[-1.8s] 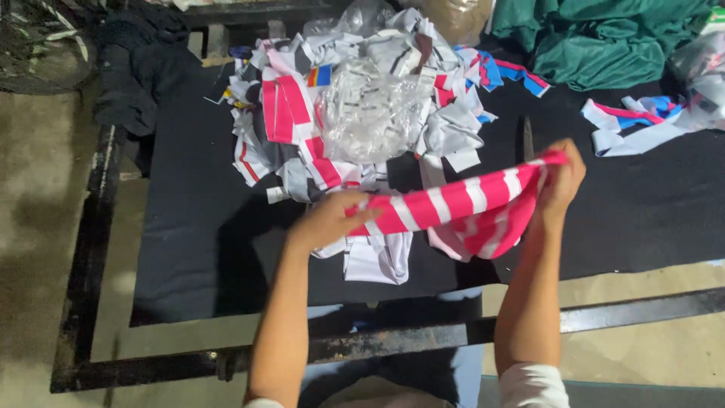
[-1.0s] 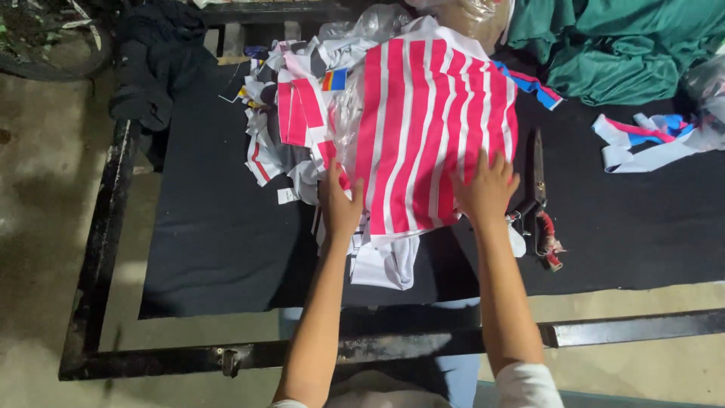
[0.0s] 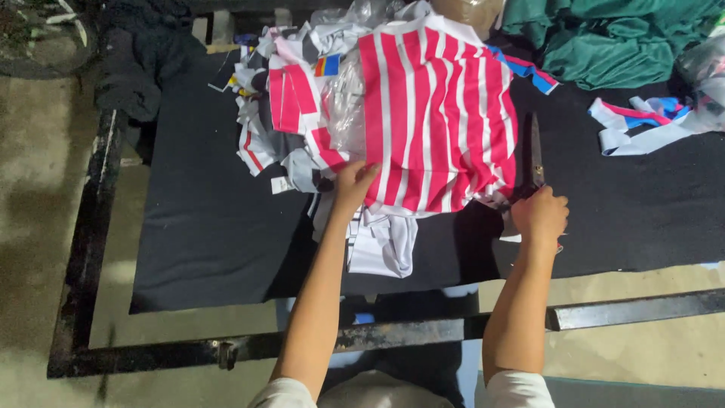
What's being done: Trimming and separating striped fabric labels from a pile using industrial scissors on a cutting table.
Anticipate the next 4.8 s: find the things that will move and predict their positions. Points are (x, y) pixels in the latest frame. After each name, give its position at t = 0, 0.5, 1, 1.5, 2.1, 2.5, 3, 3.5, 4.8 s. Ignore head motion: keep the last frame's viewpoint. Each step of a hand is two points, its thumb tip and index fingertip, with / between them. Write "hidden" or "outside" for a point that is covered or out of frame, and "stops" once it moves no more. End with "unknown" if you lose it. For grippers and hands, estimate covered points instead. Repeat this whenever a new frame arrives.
large scissors with cloth-wrapped handles: (537, 181) (533, 178) (535, 168) (538, 167) (526, 170) (479, 181) (395, 236) (382, 228) (377, 202)
left hand: (379, 167)/(374, 172) (381, 162)/(375, 165) (382, 154)/(377, 143) (381, 156)/(378, 155) (371, 174)/(363, 161) (376, 154)/(359, 155) (375, 146)/(378, 155) (370, 145)/(379, 147) (374, 152)/(380, 148)
right hand: (525, 204)/(539, 198) (518, 209)/(531, 207) (512, 207)/(531, 206) (512, 207)/(531, 206) (518, 197)/(518, 197) (504, 184)/(503, 177) (446, 274)/(417, 246) (422, 279)/(397, 266) (401, 233)/(397, 228)

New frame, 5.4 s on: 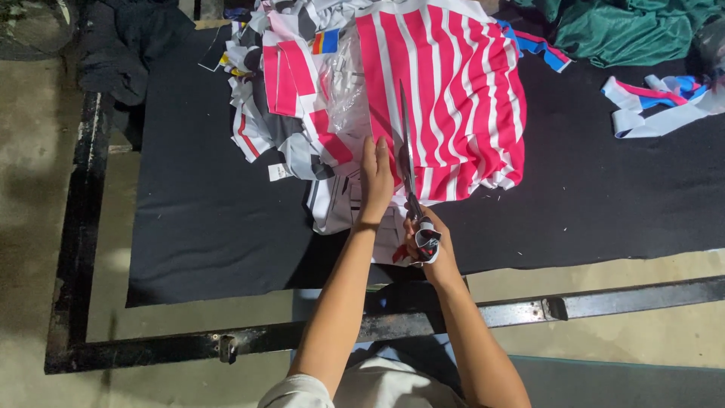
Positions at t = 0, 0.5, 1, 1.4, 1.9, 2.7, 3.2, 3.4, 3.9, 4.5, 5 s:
right hand: (412, 226)/(406, 213) (410, 224)/(404, 207) (410, 223)/(404, 208) (409, 222)/(404, 207) (407, 219)/(403, 206) (406, 222)/(403, 207) (409, 213)/(403, 201) (408, 209)/(403, 202) stops

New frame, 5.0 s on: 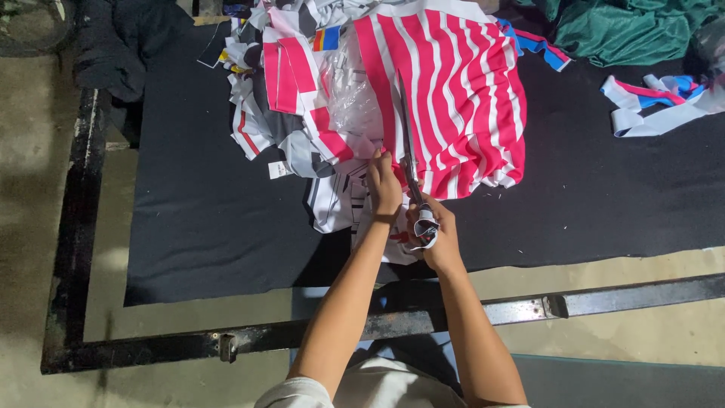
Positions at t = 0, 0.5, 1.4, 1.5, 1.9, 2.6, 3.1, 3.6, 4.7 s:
pink and white striped fabric: (443, 101) (443, 100) (439, 103) (438, 103) (441, 103) (446, 119) (454, 127) (492, 149) (516, 152)
large scissors with cloth-wrapped handles: (411, 176) (413, 177) (556, 170) (561, 163) (561, 148) (571, 164) stops
left hand: (389, 153)/(386, 150) (389, 153)/(387, 148) (370, 139)/(364, 137) (375, 141)/(363, 135) (380, 147)/(375, 145) (396, 153)/(382, 162) (412, 166)/(414, 162) (446, 194)/(470, 183) (418, 172)/(422, 172)
right hand: (411, 205)/(406, 208) (410, 205)/(403, 202) (531, 199)/(540, 214) (540, 180)/(553, 188) (550, 163)/(555, 166) (407, 185)/(407, 188) (440, 160)/(434, 149) (560, 154)/(542, 145) (603, 186)/(593, 176)

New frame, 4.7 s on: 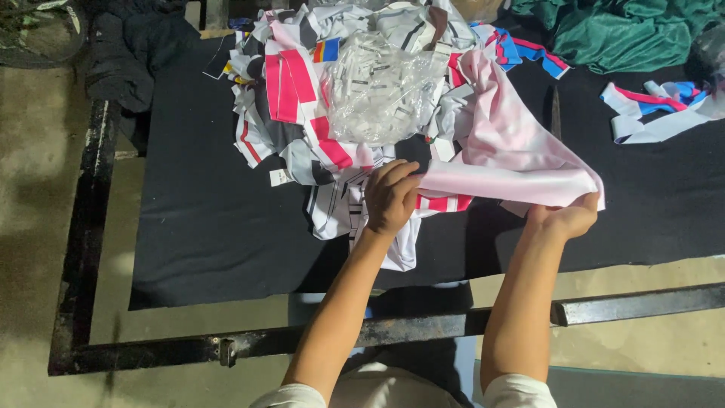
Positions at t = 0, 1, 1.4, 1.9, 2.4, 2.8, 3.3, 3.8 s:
pink and white striped fabric: (510, 159) (479, 146) (430, 115) (422, 119) (419, 144) (439, 172) (443, 137) (444, 128)
large scissors with cloth-wrapped handles: (556, 122) (556, 122) (556, 122) (556, 122) (556, 122) (556, 122) (556, 122) (558, 141)
left hand: (411, 179)/(416, 178) (393, 171)/(393, 165) (392, 185)/(394, 181) (389, 154)/(371, 153) (345, 134)/(352, 137) (381, 146)/(374, 142) (366, 94)/(379, 93) (367, 157)/(360, 154)
right hand: (599, 192)/(590, 182) (543, 129)/(532, 132) (356, 63)/(369, 54) (427, 162)/(442, 133) (451, 170)/(448, 174) (460, 177)/(467, 155) (551, 95)/(550, 93) (533, 161)/(556, 153)

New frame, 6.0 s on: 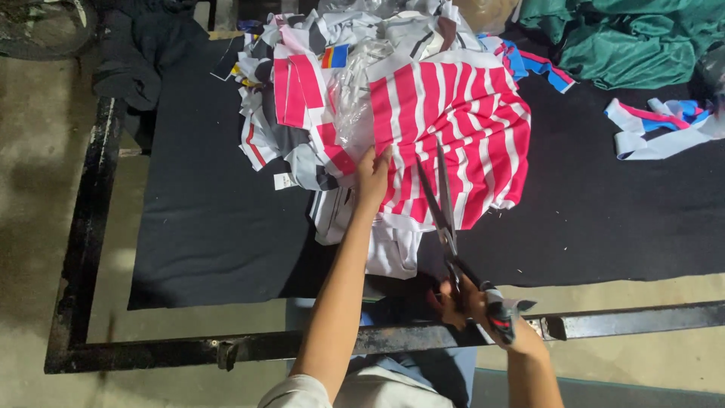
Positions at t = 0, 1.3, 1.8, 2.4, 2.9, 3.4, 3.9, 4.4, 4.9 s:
large scissors with cloth-wrapped handles: (450, 244) (427, 233) (422, 215) stops
left hand: (388, 147)/(393, 149) (390, 150)/(394, 149) (390, 152)/(388, 149) (388, 152)/(381, 146) (386, 154)/(385, 148) (387, 152)/(379, 146) stops
right hand: (489, 294)/(468, 290) (435, 267)/(420, 281) (422, 249)/(413, 263) (420, 245)/(410, 258) (421, 248)/(414, 256) (415, 252)/(412, 259) (419, 254)/(419, 269) stops

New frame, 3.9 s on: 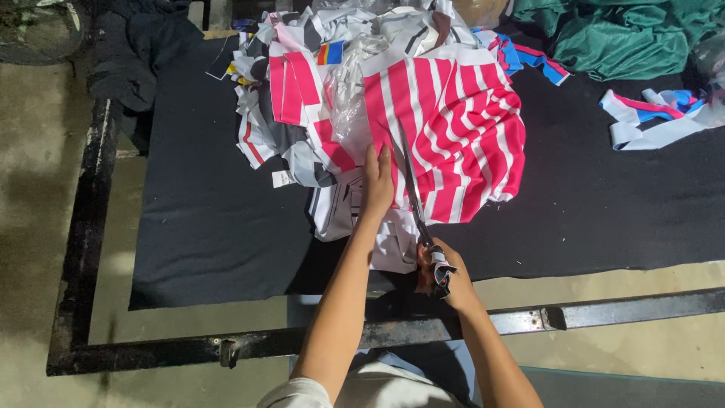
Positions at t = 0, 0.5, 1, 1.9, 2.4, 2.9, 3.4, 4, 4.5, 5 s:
pink and white striped fabric: (445, 131) (444, 131) (444, 132) (443, 132) (442, 137) (441, 133) (443, 134) (462, 143) (473, 161) (475, 142)
large scissors with cloth-wrapped handles: (417, 212) (417, 212) (417, 212) (416, 213) (461, 251) (529, 127) (537, 131) stops
left hand: (386, 149)/(374, 143) (386, 149)/(375, 144) (386, 150)/(377, 143) (388, 147)/(378, 141) (374, 150)/(366, 145) (389, 147)/(376, 145) (386, 149)/(386, 132) (439, 186)/(447, 170) (396, 171)/(390, 169) (442, 204)/(425, 146)
right hand: (420, 250)/(420, 265) (418, 249)/(419, 266) (418, 250)/(419, 265) (418, 253)/(418, 265) (498, 304)/(468, 299) (517, 157)/(527, 151) (475, 153)/(491, 132) (478, 147)/(473, 152) (543, 143)/(526, 142) (486, 156)/(480, 161)

